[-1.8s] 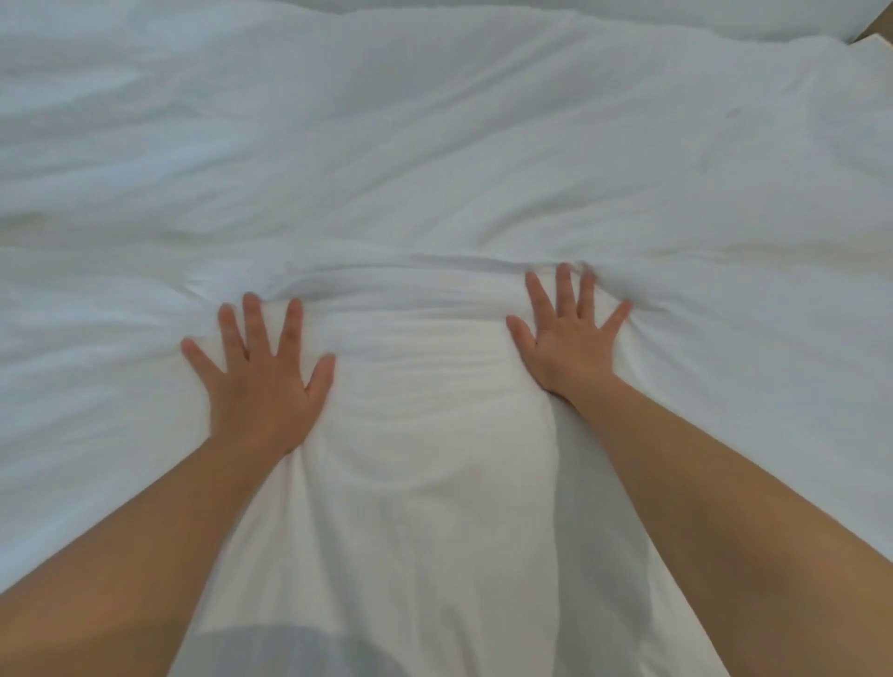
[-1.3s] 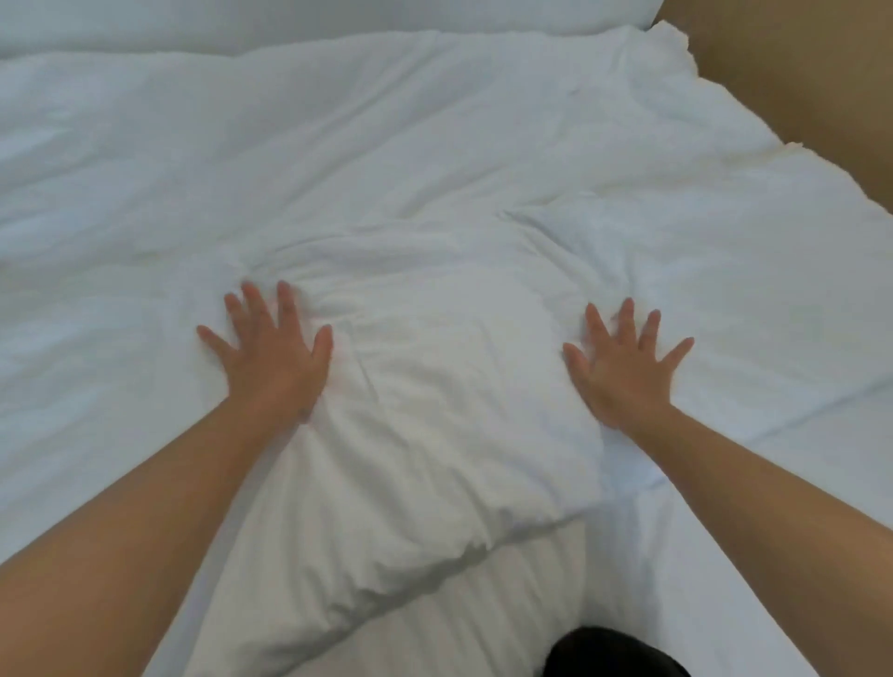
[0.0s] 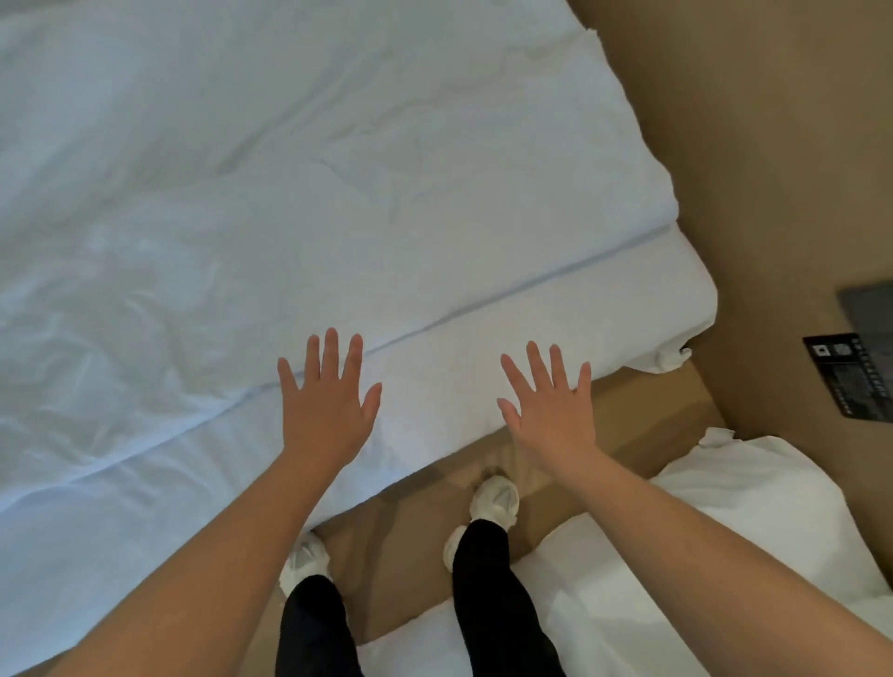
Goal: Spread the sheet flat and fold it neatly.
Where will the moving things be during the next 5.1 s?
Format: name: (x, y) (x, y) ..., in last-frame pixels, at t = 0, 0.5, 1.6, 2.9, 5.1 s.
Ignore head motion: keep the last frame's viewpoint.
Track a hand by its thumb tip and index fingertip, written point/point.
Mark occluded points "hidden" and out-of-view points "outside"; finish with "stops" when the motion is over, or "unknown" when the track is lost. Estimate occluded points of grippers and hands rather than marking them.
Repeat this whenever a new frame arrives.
white duvet sheet: (293, 188) (293, 188) (428, 81) (445, 57) (505, 205)
left hand: (376, 380)/(352, 332) (490, 290)/(463, 248) (467, 85)/(432, 60) (467, 75)/(424, 51) (566, 226)/(557, 216)
right hand: (501, 394)/(509, 349) (596, 290)/(601, 248) (485, 50)/(503, 19) outside (698, 167)/(676, 166)

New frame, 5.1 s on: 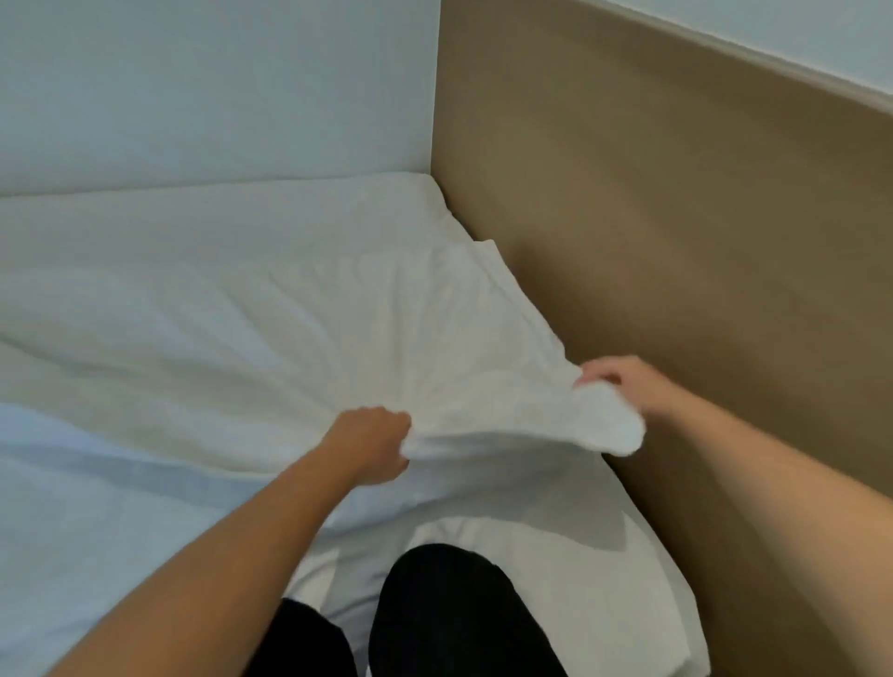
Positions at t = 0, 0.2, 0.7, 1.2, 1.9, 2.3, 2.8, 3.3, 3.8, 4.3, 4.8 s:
white duvet sheet: (307, 405) (288, 422) (263, 446) (241, 440) (236, 397) (199, 378) (132, 372) (133, 369) (130, 394) outside outside
left hand: (404, 447)/(396, 431) (403, 477)/(403, 438) (346, 480)/(365, 473) (261, 513)/(302, 451) (257, 316)/(249, 284) (143, 360)/(80, 324) (147, 375)/(88, 332) (156, 374)/(93, 330) (150, 378)/(97, 330) outside outside
right hand: (604, 383)/(573, 379) (568, 423)/(565, 407) (582, 441)/(572, 435) (450, 481)/(463, 410) (279, 311)/(285, 276) (243, 361)/(285, 301) (235, 347)/(287, 300) (230, 338)/(283, 302) (239, 353)/(279, 299) outside/(3, 396) outside

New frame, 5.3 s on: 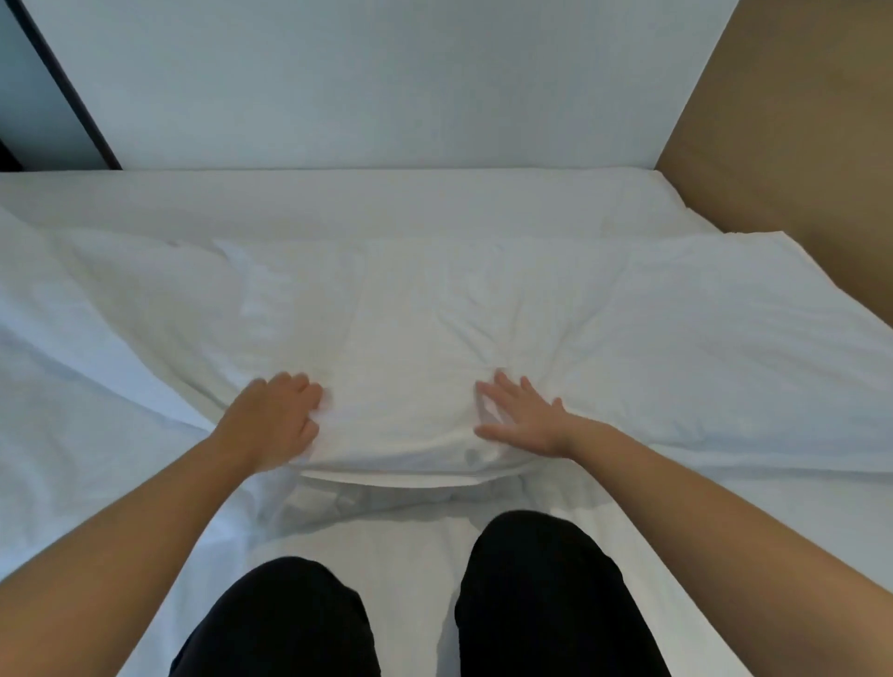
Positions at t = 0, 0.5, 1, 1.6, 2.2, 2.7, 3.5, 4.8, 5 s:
white duvet sheet: (405, 363) (368, 369) (338, 348) (317, 347) (300, 357) (226, 376) (106, 380) (230, 377) (213, 355)
left hand: (318, 411)/(313, 402) (339, 313)/(326, 278) (292, 318)/(277, 291) (299, 331)/(283, 299) (302, 326)/(291, 296) (213, 360)/(218, 328) outside (143, 281)/(142, 275) (132, 266)/(116, 283)
right hand: (476, 431)/(478, 381) (394, 316)/(404, 281) (373, 323)/(381, 290) (374, 328)/(386, 301) (374, 323)/(386, 296) (296, 352)/(320, 323) (184, 426)/(198, 415) (308, 262)/(321, 245) (309, 253)/(317, 258)

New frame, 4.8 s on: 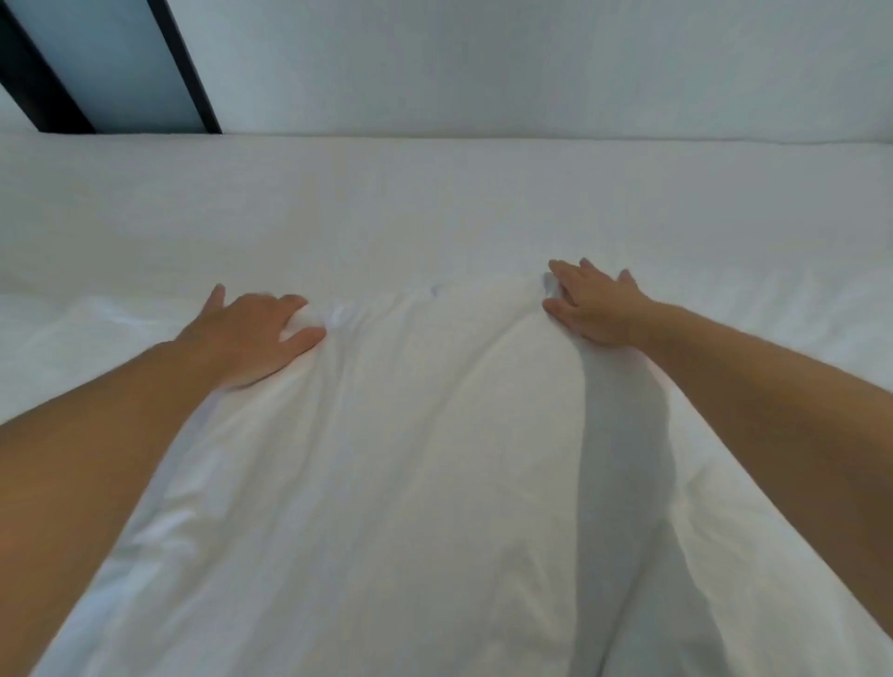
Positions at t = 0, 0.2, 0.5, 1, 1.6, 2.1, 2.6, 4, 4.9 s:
white duvet sheet: (446, 475) (421, 440) (416, 416) (282, 467) (121, 474) outside outside (71, 635) (278, 583)
left hand: (324, 327)/(305, 308) (305, 302)/(270, 321) (285, 286)/(255, 308) (70, 368)/(62, 316) outside outside outside outside outside/(324, 590)
right hand: (548, 296)/(552, 265) (531, 275)/(538, 283) (510, 267)/(521, 276) (310, 353)/(319, 308) outside outside outside outside/(122, 557) (381, 640)/(376, 528)

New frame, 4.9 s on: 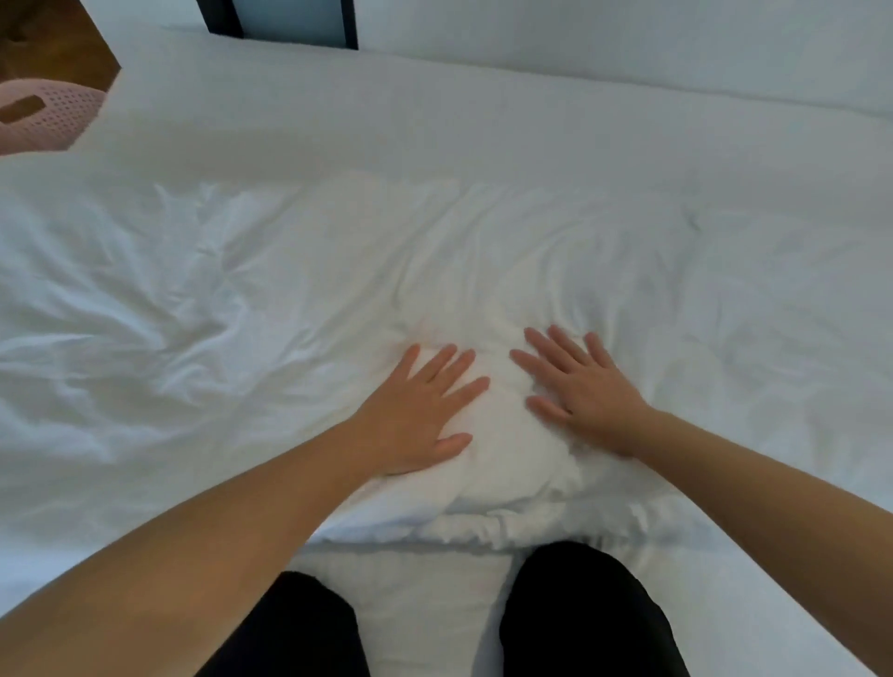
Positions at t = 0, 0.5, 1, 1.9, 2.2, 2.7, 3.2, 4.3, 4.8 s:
white duvet sheet: (460, 363) (546, 364) (597, 375) (346, 338) (312, 345) (299, 309) (256, 287) (250, 324) (372, 369)
left hand: (468, 436)/(483, 376) (541, 475)/(534, 420) (607, 463)/(604, 393) (292, 222)/(279, 195) (211, 203)/(192, 190) (166, 175)/(144, 182) (106, 148)/(88, 180) (142, 263)/(137, 229) (225, 369)/(202, 332)
right hand: (529, 395)/(513, 349) (742, 474)/(733, 451) (716, 422)/(698, 394) (349, 231)/(361, 197) (312, 208)/(332, 186) (352, 199)/(374, 197) (313, 152)/(330, 180) (265, 265)/(279, 232) (490, 364)/(508, 324)

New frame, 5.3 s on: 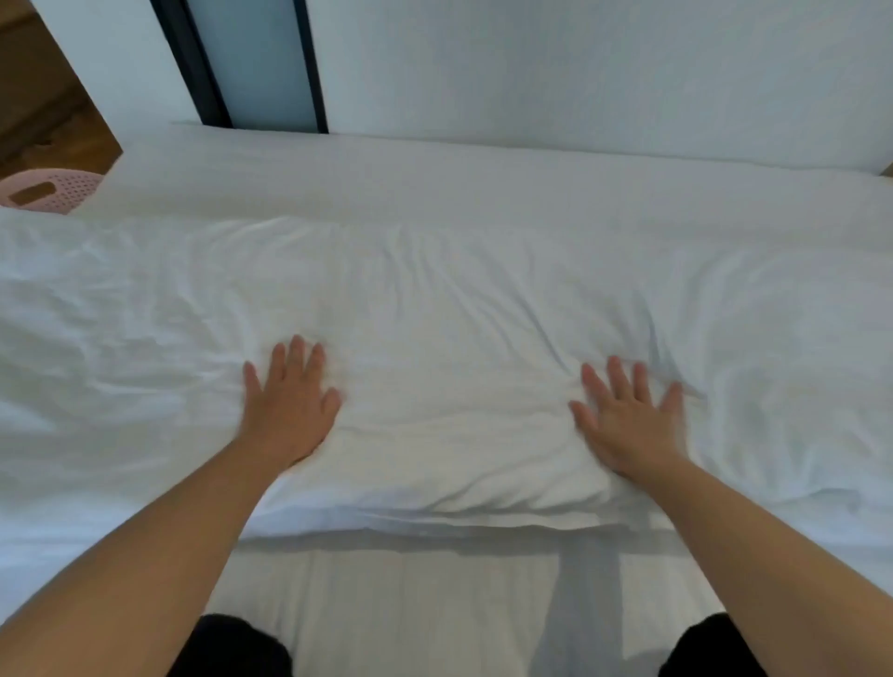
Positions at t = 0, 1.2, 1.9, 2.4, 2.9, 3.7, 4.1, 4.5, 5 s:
white duvet sheet: (460, 384) (607, 355) (658, 372) (702, 374) (812, 384) (877, 373) outside outside outside
left hand: (333, 383)/(318, 341) (507, 302)/(478, 273) (648, 409)/(626, 368) (658, 392)/(640, 349) (795, 363)/(762, 326) (862, 330)/(828, 300) outside/(855, 315) outside outside
right hand: (579, 400)/(592, 362) (663, 278)/(665, 259) (698, 408)/(680, 373) (783, 413)/(770, 374) outside outside outside outside outside

